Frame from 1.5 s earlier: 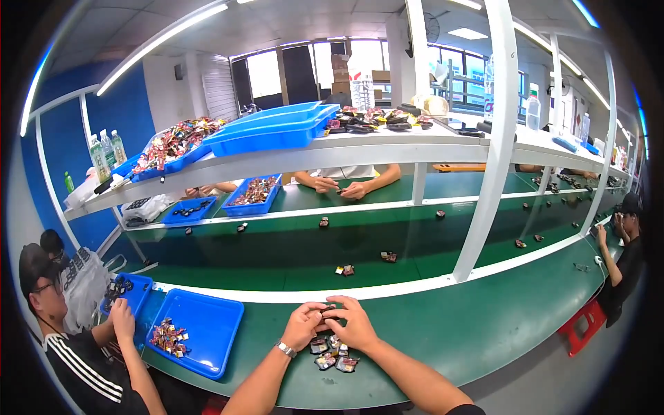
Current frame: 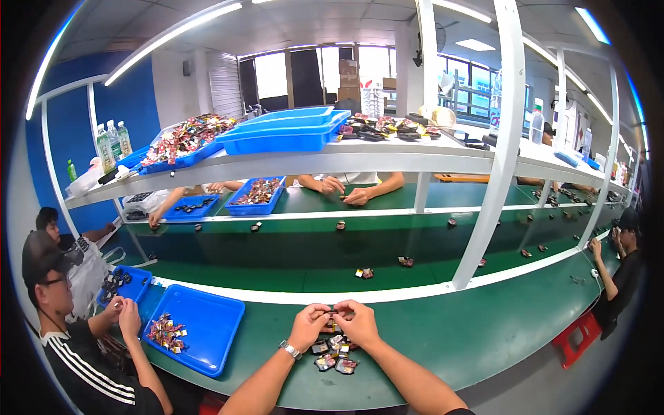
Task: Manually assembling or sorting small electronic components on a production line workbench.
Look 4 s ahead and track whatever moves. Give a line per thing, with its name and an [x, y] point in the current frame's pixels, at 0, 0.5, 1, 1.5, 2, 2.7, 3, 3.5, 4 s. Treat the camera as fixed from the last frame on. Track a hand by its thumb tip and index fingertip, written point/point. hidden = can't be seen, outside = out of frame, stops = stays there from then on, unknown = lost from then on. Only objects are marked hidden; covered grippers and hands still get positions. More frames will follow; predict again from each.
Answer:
small black electronic module: [333, 313] [364, 293] [408, 280] stops
small black electronic module: [406, 261] [406, 261] [411, 260] [390, 284] [317, 317] [320, 313] [322, 312] [326, 314] [328, 318]
small black electronic module: [364, 273] [364, 273] [364, 273] [364, 273] [377, 271] [345, 321] hidden hidden hidden
left hand: [327, 315]/[329, 309] [315, 309]/[314, 300] [315, 311]/[317, 310] [318, 310]/[322, 305] [315, 309]/[323, 305] [319, 308]/[324, 299] [324, 318]/[329, 302] [324, 319]/[329, 305] [324, 321]/[330, 310]
right hand: [335, 314]/[337, 306] [363, 289]/[365, 284] [407, 264]/[425, 256] [383, 294]/[393, 278] [369, 285]/[378, 263] [355, 329]/[352, 309] [329, 320]/[325, 310] [336, 321]/[334, 316] [332, 325]/[331, 321]

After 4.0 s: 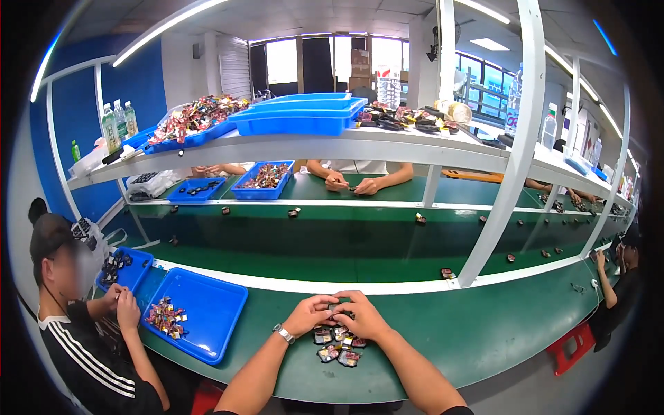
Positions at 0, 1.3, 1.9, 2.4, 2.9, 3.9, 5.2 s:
right hand: [337, 317]/[336, 313] [334, 316]/[331, 310] [334, 315]/[331, 309] [335, 315]/[331, 309] [331, 315]/[327, 307] [335, 311]/[335, 304] [336, 307]/[339, 298]

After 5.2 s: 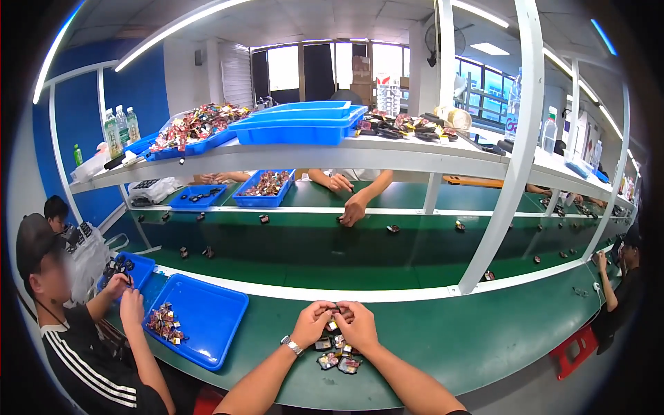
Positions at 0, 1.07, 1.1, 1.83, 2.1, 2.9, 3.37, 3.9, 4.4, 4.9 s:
small black electronic module: [335, 313] [386, 276] [386, 277] stops
small black electronic module: hidden [363, 325] [363, 325] [349, 319] [345, 314] [338, 312] [337, 315] stops
right hand: [337, 314]/[340, 306] [389, 274]/[395, 272] [392, 273]/[398, 271] [348, 321]/[350, 313] [345, 315]/[346, 307] [342, 316]/[343, 313] [345, 320]/[343, 314] stops

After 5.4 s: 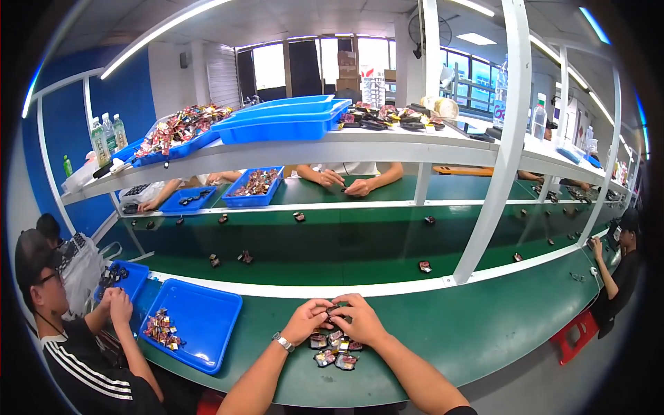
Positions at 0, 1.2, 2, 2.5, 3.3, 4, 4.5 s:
small black electronic module: [332, 310] [329, 311] [330, 311] [334, 309] [365, 277] [386, 273] [386, 273]
small black electronic module: [245, 257] [245, 257] [245, 257] [245, 257] [245, 257] [245, 259] [258, 325]
left hand: [325, 315]/[330, 306] [323, 313]/[328, 304] [325, 311]/[329, 303] [327, 311]/[329, 304] [320, 303]/[323, 301] [306, 294]/[308, 292] [324, 304]/[336, 305]
right hand: [335, 320]/[334, 314] [331, 320]/[329, 313] [334, 313]/[334, 308] [333, 313]/[333, 306] [368, 272]/[371, 268] [295, 267]/[302, 247] [337, 324]/[331, 292]

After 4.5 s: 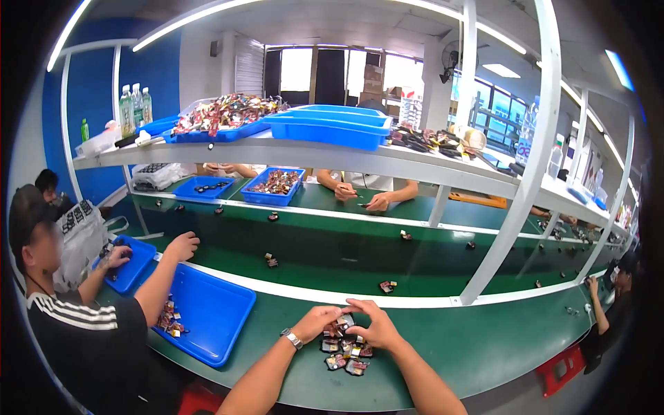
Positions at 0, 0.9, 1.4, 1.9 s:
small black electronic module: [344, 321] [370, 318] stops
right hand: [350, 331]/[348, 299] [349, 334]/[348, 326] stops

